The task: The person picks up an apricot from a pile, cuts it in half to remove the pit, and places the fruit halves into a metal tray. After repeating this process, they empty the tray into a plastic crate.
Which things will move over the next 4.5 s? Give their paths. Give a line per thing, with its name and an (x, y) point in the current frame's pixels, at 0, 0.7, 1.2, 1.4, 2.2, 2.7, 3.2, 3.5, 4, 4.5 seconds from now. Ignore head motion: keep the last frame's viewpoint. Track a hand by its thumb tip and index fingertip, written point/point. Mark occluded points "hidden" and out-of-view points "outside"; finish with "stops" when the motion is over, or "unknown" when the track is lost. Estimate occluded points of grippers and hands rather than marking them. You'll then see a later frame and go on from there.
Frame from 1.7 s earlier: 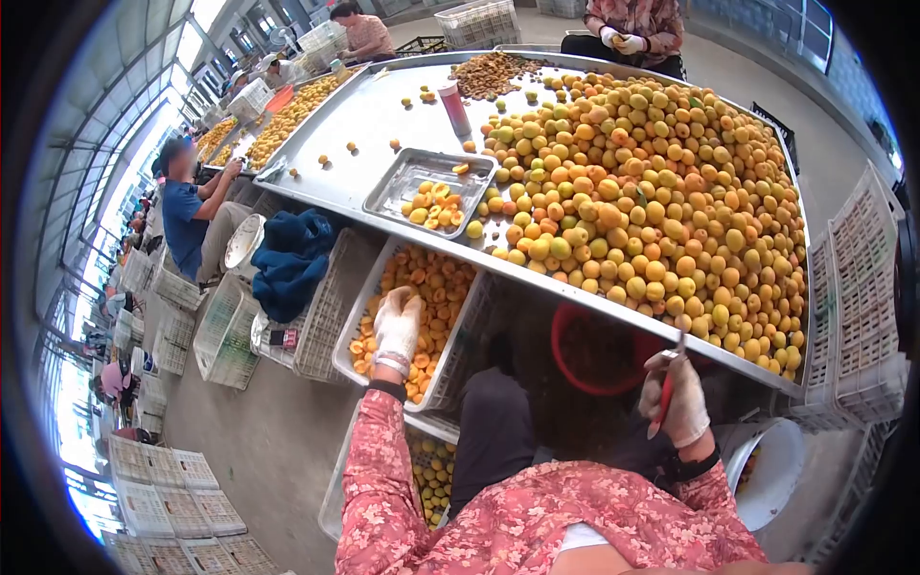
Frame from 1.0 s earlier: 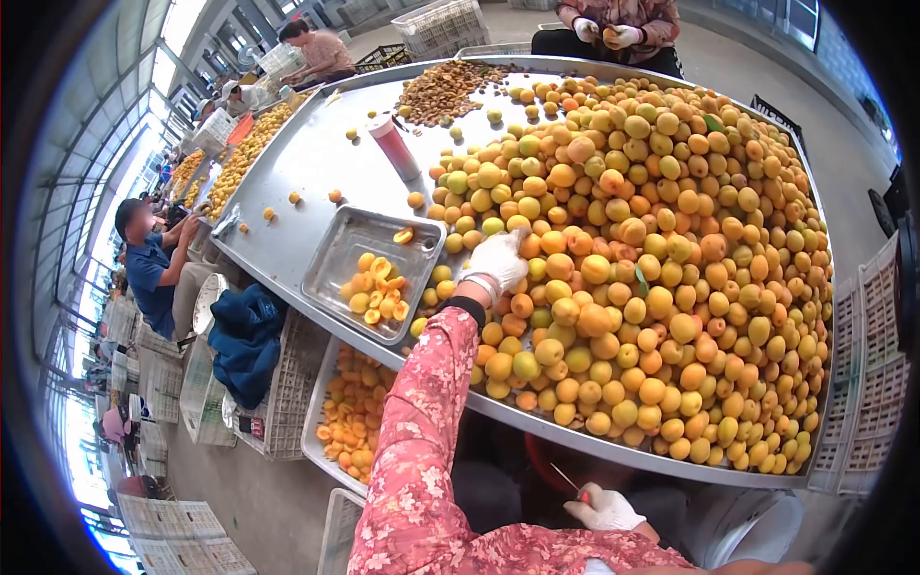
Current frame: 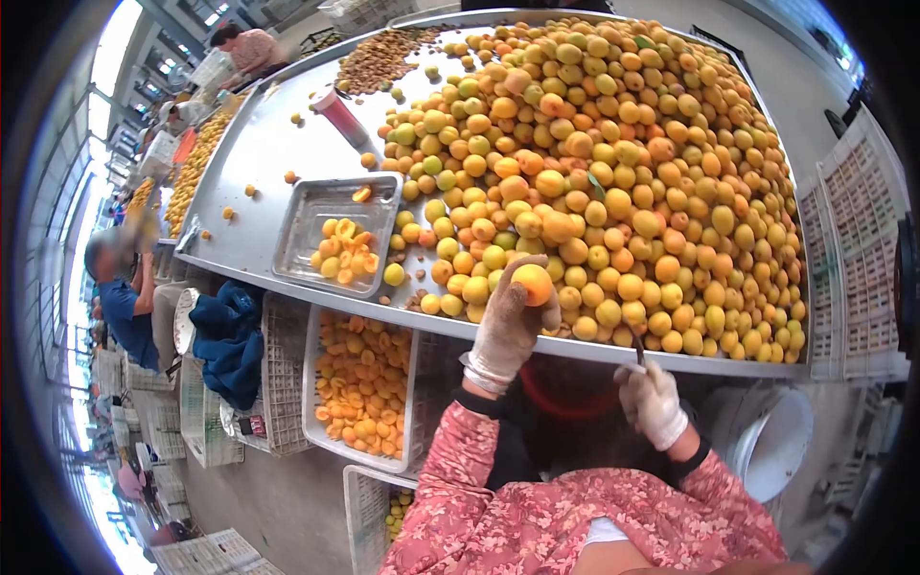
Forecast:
red-handled curved knife: (640, 359) (554, 327) (542, 327) (529, 357) (547, 355) (544, 349) (551, 348) (562, 347) (560, 346) (574, 325)
orange apricot: (530, 285) (527, 325) (520, 334) (509, 340) (508, 338) (512, 334) (517, 337) (523, 339) (534, 338) (512, 328)
left hand: (516, 285)/(542, 260) (525, 330)/(538, 307) (520, 331)/(529, 321) (486, 331)/(521, 318) (513, 340)/(516, 317) (489, 331)/(521, 309) (507, 331)/(526, 312) (527, 352)/(531, 315) (524, 352)/(532, 314) (511, 329)/(520, 303)
right hand: (630, 373)/(619, 379) (548, 345)/(555, 338) (536, 340)/(543, 352) (534, 349)/(535, 388) (536, 369)/(545, 358) (535, 367)/(548, 351) (545, 366)/(557, 348) (554, 361)/(563, 332) (559, 355)/(562, 311) (567, 338)/(562, 313)

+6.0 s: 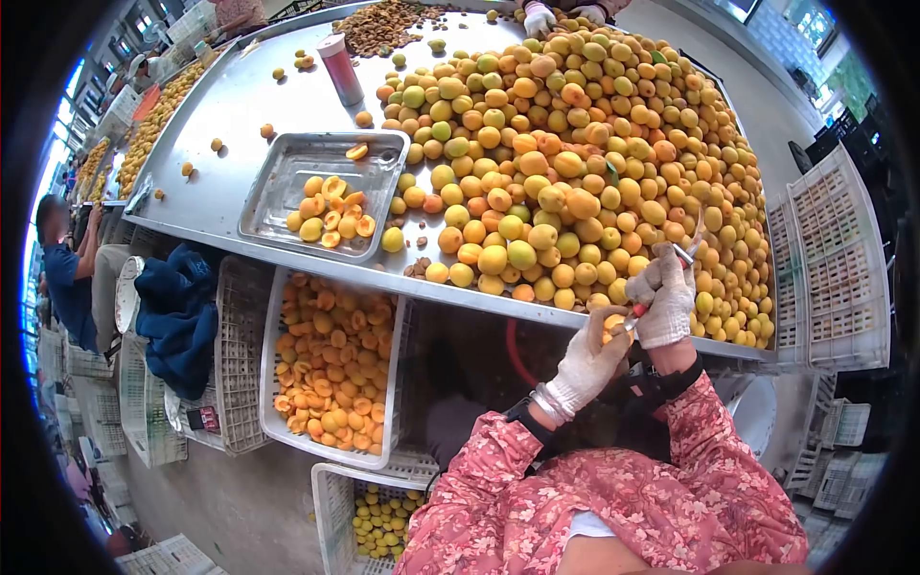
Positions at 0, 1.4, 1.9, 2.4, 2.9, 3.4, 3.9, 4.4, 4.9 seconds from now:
red-handled curved knife: (678, 262) (680, 274) (678, 236) (690, 244) (614, 280) (584, 290) (579, 302) (598, 307) (583, 319)
red-blushed apricot: hidden hidden hidden (566, 172) (574, 276) (565, 293) (565, 301) (571, 299) (559, 290)
left hand: (626, 341)/(623, 316) (393, 273)/(389, 263) (524, 144)/(544, 129) (571, 180)/(565, 159) (558, 255)/(579, 261) (557, 273)/(566, 278) (575, 292)/(569, 289) (571, 297)/(572, 282) (551, 298)/(558, 264)
right hand: (665, 243)/(664, 257) (674, 263)/(663, 272) (683, 235)/(670, 236) (693, 242)/(676, 245) (618, 289)/(608, 294) (583, 304)/(578, 304) (574, 315)/(565, 316) (614, 296)/(604, 347) (580, 337)/(580, 339)

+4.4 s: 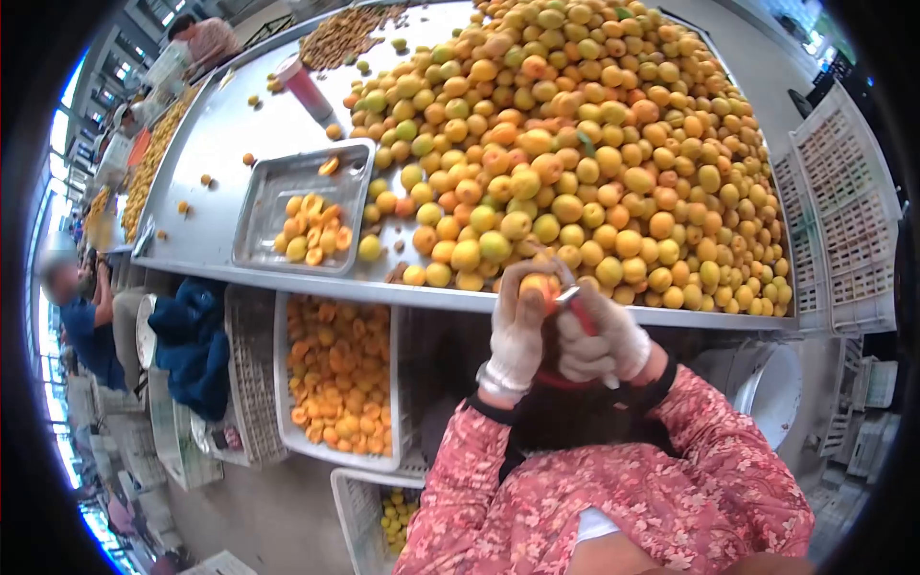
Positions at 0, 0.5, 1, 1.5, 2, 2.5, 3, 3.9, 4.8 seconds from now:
red-handled curved knife: (569, 298) (558, 311) (547, 305) (545, 308) (544, 309) (545, 298) (565, 278) (581, 281) (614, 239)
red-blushed apricot: (538, 292) (515, 286) (514, 286) (509, 287) (510, 290) (518, 284) (537, 286) (531, 291) (587, 352)
left hand: (534, 291)/(540, 272) (500, 298)/(516, 257) (518, 291)/(524, 255) (475, 286)/(521, 256) (471, 281)/(517, 261) (493, 277)/(524, 259) (537, 294)/(535, 264) (516, 277)/(529, 255) (574, 320)/(587, 312)
right hand: (586, 283)/(580, 341) (556, 331)/(558, 333) (538, 322)/(541, 319) (533, 323)/(538, 308) (531, 327)/(545, 311) (537, 315)/(552, 299) (553, 289)/(559, 281) (558, 311)/(562, 276) (599, 243)/(589, 253)

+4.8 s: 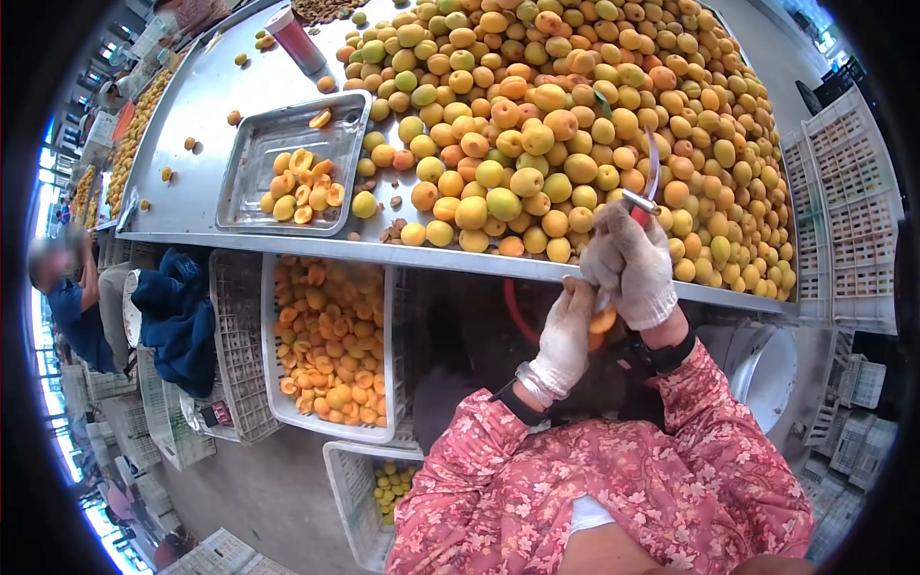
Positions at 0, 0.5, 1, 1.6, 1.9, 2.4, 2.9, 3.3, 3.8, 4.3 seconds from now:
red-handled curved knife: (643, 203) (665, 215) (650, 221) (653, 206) (648, 212) (600, 231) (600, 233) (585, 246) (582, 266) (585, 273)
red-blushed apricot: (601, 322) (612, 344) hidden hidden hidden hidden hidden hidden hidden hidden
small yellow apricot: (414, 234) (414, 234) (414, 234) (415, 215) (539, 189) (575, 217) (544, 238) (556, 244) (559, 269) (534, 252)
left hand: (589, 287)/(601, 279) (619, 320)/(624, 322) (349, 285)/(344, 280) (429, 210)/(421, 201) (531, 192)/(548, 171) (566, 209)/(573, 192) (533, 234)/(548, 211) (557, 246)/(555, 218) (572, 273)/(553, 245) (532, 257)/(536, 228)
right hand: (626, 206)/(614, 216) (643, 220)/(633, 225) (631, 225)/(625, 231) (651, 214)/(632, 219) (648, 221)/(625, 230) (598, 240)/(586, 243) (601, 241)/(585, 255) (584, 262)/(579, 261) (576, 279)/(565, 280) (604, 261)/(592, 318)

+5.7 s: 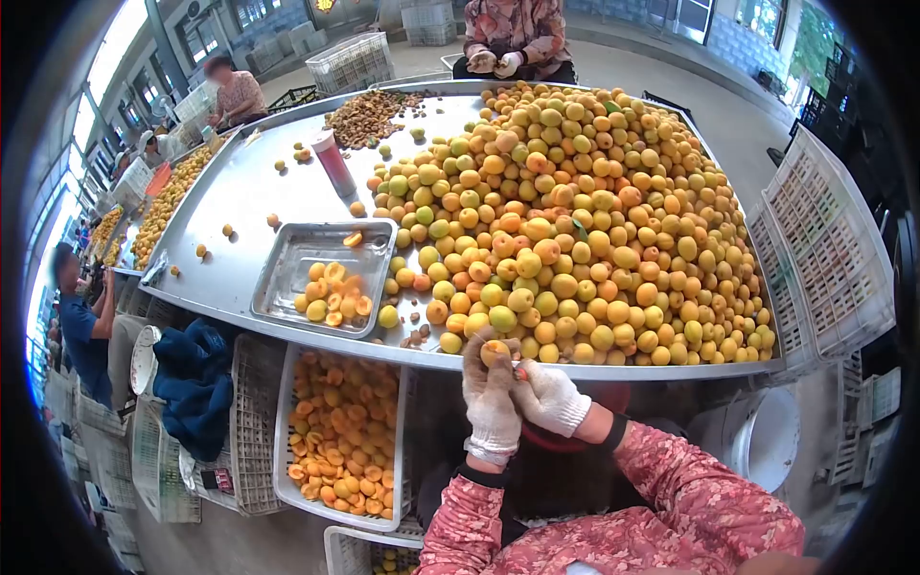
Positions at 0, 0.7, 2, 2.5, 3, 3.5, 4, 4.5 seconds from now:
red-handled curved knife: (516, 368) (532, 369) (558, 367) (553, 359) (560, 372) (636, 317) (626, 326) (611, 305)
small yellow apricot: (494, 352) (513, 352) (542, 353) (540, 347) (535, 350) (570, 374) (565, 377) (561, 383)
left hand: (488, 356)/(496, 335) (496, 350)/(519, 335) (548, 353)/(542, 333) (544, 357)/(540, 332) (527, 348)/(525, 328) (575, 377)/(567, 350) (575, 385)/(562, 358) (568, 387)/(557, 361)
right hand: (510, 386)/(516, 374) (525, 384)/(534, 374) (551, 381)/(556, 355) (552, 372)/(549, 329) (551, 383)/(548, 341) (603, 320)/(606, 307) (583, 329)/(593, 314) (593, 297)/(589, 311)

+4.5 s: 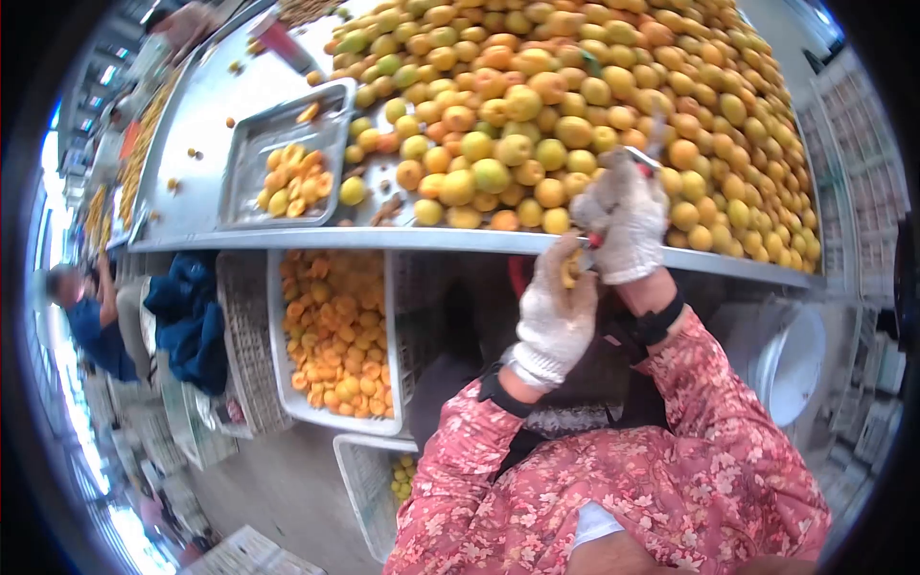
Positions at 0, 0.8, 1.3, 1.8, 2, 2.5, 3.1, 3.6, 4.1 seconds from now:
red-handled curved knife: (643, 162) (666, 179) (666, 165) (658, 148) (652, 151) (562, 220) (561, 240) (581, 243) (571, 267)
yellow-orange apricot: (410, 175) (410, 175) (410, 175) (408, 165) (440, 177) (527, 218) (536, 244) (545, 262) (548, 282)
left hand: (581, 275)/(565, 238) (594, 298)/(598, 285) (336, 275)/(330, 263) (413, 165)/(408, 154) (416, 171)/(435, 147) (501, 208)/(520, 190) (552, 271)/(529, 219) (560, 289)/(532, 231) (559, 305)/(546, 254)
right hand: (616, 149)/(610, 167) (631, 178)/(634, 170) (639, 164)/(637, 161) (652, 146)/(639, 149) (661, 136)/(633, 154) (557, 241)/(557, 224) (560, 260)/(550, 218) (573, 264)/(564, 255) (574, 261)/(564, 303)

